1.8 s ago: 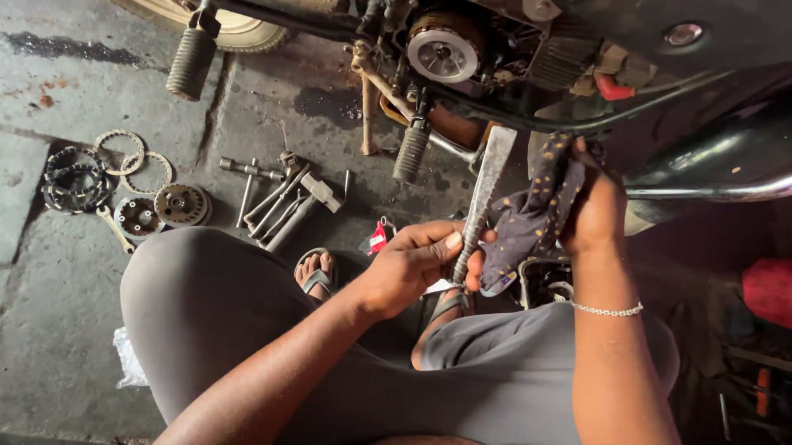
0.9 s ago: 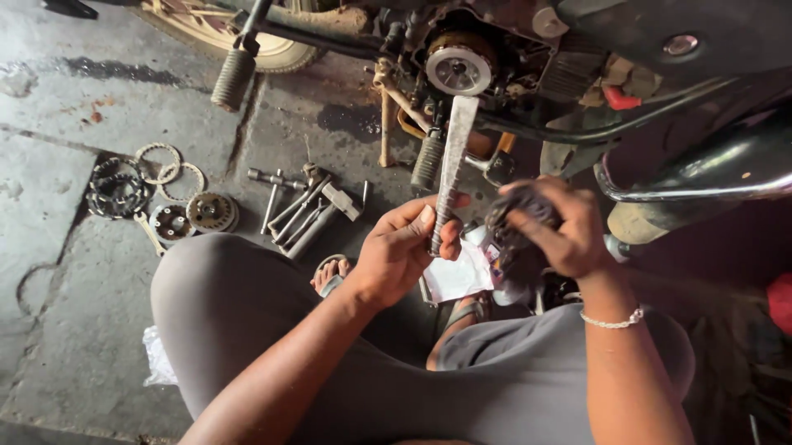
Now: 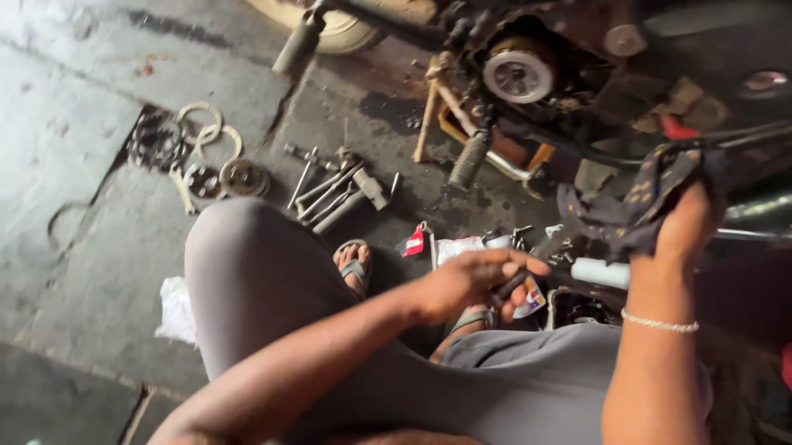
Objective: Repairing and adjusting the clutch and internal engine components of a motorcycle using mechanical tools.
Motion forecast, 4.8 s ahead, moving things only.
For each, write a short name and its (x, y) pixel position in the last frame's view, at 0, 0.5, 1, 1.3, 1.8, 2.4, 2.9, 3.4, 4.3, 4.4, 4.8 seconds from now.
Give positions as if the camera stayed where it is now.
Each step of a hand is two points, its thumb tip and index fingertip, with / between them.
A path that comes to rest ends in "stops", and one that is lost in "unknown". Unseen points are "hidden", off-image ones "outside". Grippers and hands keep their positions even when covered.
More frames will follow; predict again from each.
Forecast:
flat steel chisel: (540, 257) hidden hidden hidden hidden (401, 54) (579, 156) (570, 143) stops
dark dotted cloth rag: (634, 198) (581, 210) (551, 238) (466, 279) (470, 294) stops
small sledge hammer: (354, 200) (354, 200) (354, 200) (368, 208) (393, 222) (425, 240) (727, 367) (655, 301) (602, 222) (608, 226) (615, 227)
left hand: (511, 266)/(535, 255) (526, 246)/(522, 228) (521, 269)/(510, 247) (466, 72)/(476, 77) (403, 28)/(411, 50) (422, 45)/(427, 54) (570, 179)/(571, 150) (584, 180)/(599, 166) (575, 172)/(596, 155) stops
right hand: (682, 161)/(679, 158) (541, 237)/(565, 190) (513, 222)/(521, 206) (445, 256)/(451, 216) (372, 211)/(354, 216) (420, 263)/(424, 266) (626, 312)/(642, 320) (598, 280)/(618, 282) (566, 223)/(583, 223) (567, 226)/(583, 226) (574, 227)/(587, 230)

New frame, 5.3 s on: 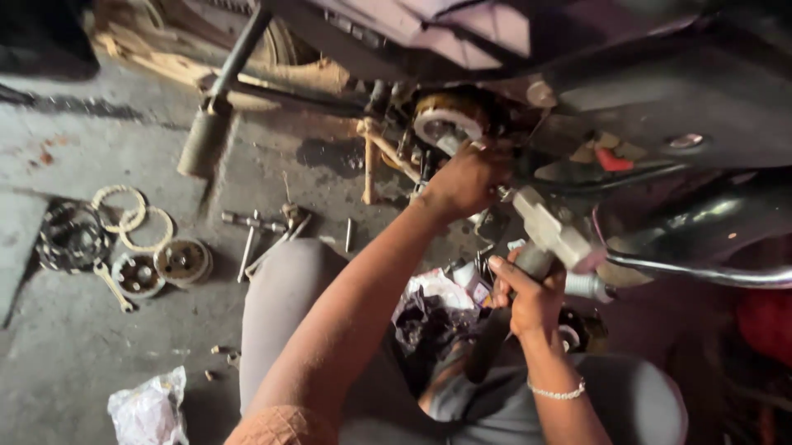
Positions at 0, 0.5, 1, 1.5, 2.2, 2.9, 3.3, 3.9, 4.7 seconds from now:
flat steel chisel: (475, 167) (476, 159) (477, 158) (486, 188) (474, 165) (478, 169) (479, 164) (479, 174) (485, 167)
small sledge hammer: (532, 265) (543, 268) (533, 275) (527, 280) (516, 272) (539, 281) (530, 277) (531, 261) (532, 280)
left hand: (493, 193)/(505, 179) (490, 192)/(509, 176) (491, 183)/(503, 168) (493, 220)/(516, 207) (486, 198)/(507, 183) (489, 200)/(506, 189) (493, 195)/(507, 180) (495, 211)/(500, 202) (504, 198)/(518, 185)
right hand: (495, 261)/(511, 261) (507, 263)/(521, 265) (499, 270)/(513, 272) (487, 272)/(503, 273) (484, 273)/(497, 271) (505, 274)/(515, 272) (499, 275)/(507, 273) (502, 275)/(510, 284) (500, 282)/(508, 281)

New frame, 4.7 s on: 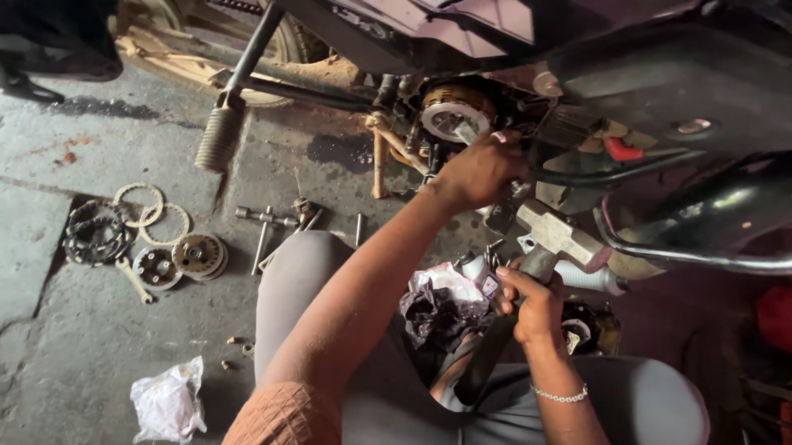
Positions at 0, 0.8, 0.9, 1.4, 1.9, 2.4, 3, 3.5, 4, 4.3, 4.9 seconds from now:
flat steel chisel: (490, 159) (492, 153) (493, 154) (470, 179) (487, 154) (487, 156) (485, 151) (491, 163) (489, 167) stops
small sledge hammer: (537, 268) (648, 310) (657, 330) (535, 265) (535, 262) (539, 260) (523, 255) (535, 255) (554, 273) (549, 274) (540, 275)
left hand: (509, 190)/(523, 176) (522, 187)/(519, 169) (521, 189)/(518, 172) (493, 200)/(503, 194) (516, 193)/(513, 169) (507, 192)/(510, 174) (503, 186)/(509, 172) (507, 213)/(517, 197) (508, 196)/(524, 181) (503, 188)/(518, 183) (500, 191)/(511, 187)
right hand: (506, 270)/(513, 270) (541, 299)/(572, 283) (539, 308)/(571, 291) (503, 270)/(511, 268) (507, 269)/(515, 269) (505, 262)/(517, 264) (496, 259)/(508, 265) (504, 268)/(514, 286) (521, 275)/(532, 283) (519, 278)/(528, 279) (510, 278)/(518, 279)

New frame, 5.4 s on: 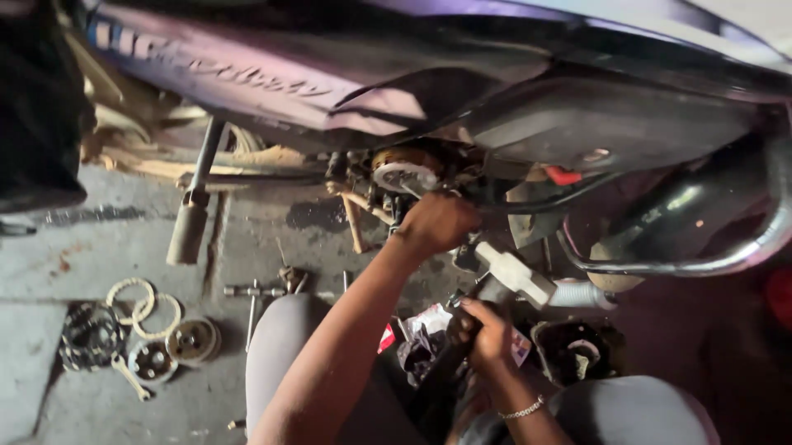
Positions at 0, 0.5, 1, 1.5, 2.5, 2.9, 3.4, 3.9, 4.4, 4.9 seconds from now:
flat steel chisel: (442, 215) (437, 217) (439, 201) (442, 207) (440, 217) (424, 223) (459, 223) (447, 228) (447, 225) (444, 214)
small sledge hammer: (493, 299) (506, 301) (505, 292) (549, 329) (492, 299) (485, 303) (521, 300) (519, 301) (523, 296) (515, 300)
left hand: (462, 229)/(471, 226) (462, 229)/(472, 226) (457, 223)/(470, 214) (455, 228)/(462, 211) (467, 228)/(469, 229) (461, 232)/(472, 233) (485, 234)/(488, 207) (475, 239)/(475, 226) (488, 250)/(493, 228) (474, 233)/(485, 219)
right hand: (472, 300)/(473, 313) (483, 300)/(490, 300) (478, 293)/(485, 290) (503, 319)/(512, 318) (468, 304)/(476, 299) (467, 314)/(468, 325) (493, 307)/(497, 310) (492, 309)/(497, 311) (497, 302)/(501, 304) (488, 306)/(494, 302)

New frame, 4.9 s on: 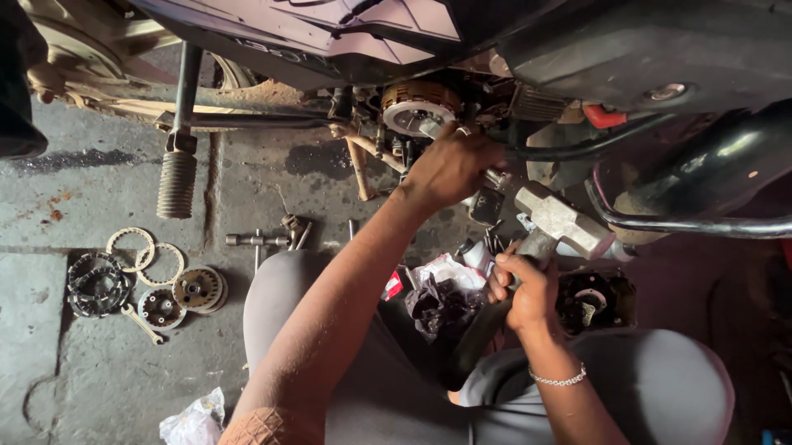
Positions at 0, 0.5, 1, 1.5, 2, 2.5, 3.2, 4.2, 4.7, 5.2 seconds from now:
flat steel chisel: (460, 152) (465, 151) (464, 169) (462, 147) (459, 146) (454, 154) (460, 170) (455, 155) (460, 147) (463, 145)
small sledge hammer: (536, 251) (511, 259) (543, 240) (534, 253) (529, 253) (514, 247) (552, 243) (521, 249) (524, 245) (540, 251)
left hand: (494, 175)/(508, 159) (483, 168)/(498, 155) (481, 181)/(499, 176) (478, 163)/(502, 152) (475, 170)/(494, 151) (478, 166)/(493, 156) (489, 190)/(505, 181) (485, 173)/(497, 166) (484, 175)/(496, 175) (488, 167)/(509, 154)
right hand: (506, 257)/(512, 252) (490, 271)/(495, 269) (513, 248)/(521, 265) (507, 262)/(512, 265) (501, 263)/(508, 267) (491, 255)/(493, 258) (534, 247)/(541, 263) (502, 258)/(504, 265) (504, 259)/(507, 272) (515, 266)/(518, 264)

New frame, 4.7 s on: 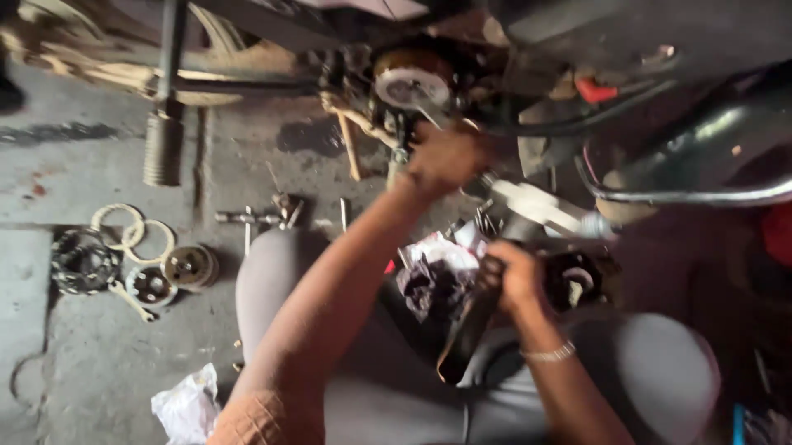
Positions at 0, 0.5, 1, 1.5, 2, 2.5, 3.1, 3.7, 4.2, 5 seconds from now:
flat steel chisel: (454, 143) (457, 140) (461, 146) (459, 142) (457, 164) (459, 145) (463, 145) (452, 154) (453, 171) (460, 144)
small sledge hammer: (515, 240) (530, 244) (523, 247) (516, 240) (518, 262) (535, 247) (526, 246) (616, 283) (533, 231) (525, 244)
left hand: (476, 171)/(488, 171) (481, 162)/(501, 150) (483, 160)/(504, 154) (483, 157)/(496, 157) (493, 175)/(503, 170) (482, 167)/(499, 154) (484, 162)/(502, 154) (474, 163)/(496, 152) (479, 191)/(486, 186) (484, 161)/(504, 157)
right hand: (495, 254)/(498, 266) (506, 258)/(509, 256) (498, 258)/(502, 260) (492, 246)/(493, 258) (495, 265)/(495, 277) (511, 257)/(513, 259) (499, 255)/(503, 257) (535, 262)/(535, 277) (508, 240)/(514, 250) (501, 258)/(504, 259)

